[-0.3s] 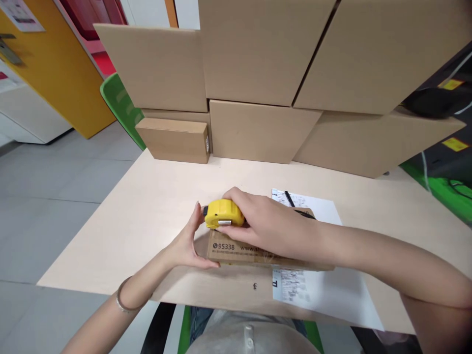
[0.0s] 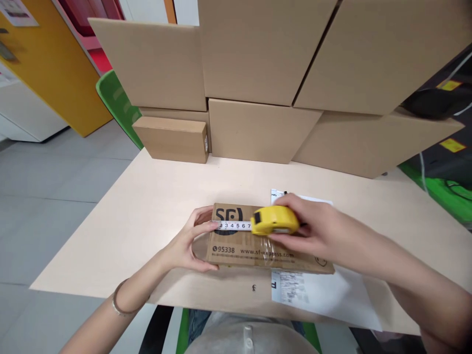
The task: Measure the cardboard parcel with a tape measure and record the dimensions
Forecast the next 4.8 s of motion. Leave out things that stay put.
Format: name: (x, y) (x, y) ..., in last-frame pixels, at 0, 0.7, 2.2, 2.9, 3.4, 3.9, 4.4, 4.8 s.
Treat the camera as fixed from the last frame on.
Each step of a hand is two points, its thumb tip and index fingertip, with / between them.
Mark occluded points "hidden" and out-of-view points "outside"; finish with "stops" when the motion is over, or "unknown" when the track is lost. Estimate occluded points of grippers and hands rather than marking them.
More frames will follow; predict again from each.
cardboard parcel with yellow tape: (265, 241) (269, 237) (249, 233) stops
yellow tape measure: (274, 221) (330, 220) (250, 230) stops
black pen: (285, 194) (285, 194) (297, 204) (330, 215) (332, 215) (331, 216) (330, 211) (289, 202)
left hand: (217, 271)/(219, 225) (217, 270)/(218, 222) (215, 204)/(222, 200) (214, 203)/(218, 202) (215, 203)/(219, 203) (213, 203)/(220, 198) (213, 204)/(221, 199) (212, 204)/(215, 189)
right hand: (275, 234)/(274, 219) (322, 237)/(321, 220) (297, 212)/(300, 224) (294, 215)/(307, 220) (294, 217)/(308, 221) (293, 216)/(306, 221) (294, 215)/(308, 222) (294, 210)/(305, 223)

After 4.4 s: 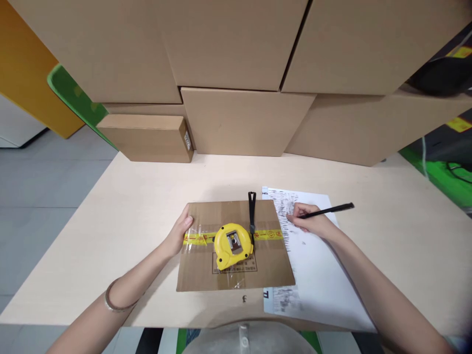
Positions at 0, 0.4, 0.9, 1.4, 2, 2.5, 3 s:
cardboard parcel with yellow tape: (235, 245) (235, 243) (234, 244) (234, 253) (236, 244) (235, 249) (226, 253)
yellow tape measure: (233, 245) (233, 245) (223, 259) (197, 232) (306, 223) (219, 227) (262, 262)
black pen: (324, 210) (279, 202) (262, 200) stops
left hand: (193, 214)/(204, 205) (191, 215)/(197, 195) (177, 212)/(205, 210) (165, 211)/(204, 212) (192, 227)/(202, 213) (171, 213)/(203, 214) (198, 261)/(212, 235)
right hand: (286, 215)/(301, 221) (285, 211)/(297, 224) (222, 288)/(215, 240) (190, 247)/(175, 227) (301, 238)/(295, 226) (210, 248)/(213, 230) (274, 273)/(245, 272)

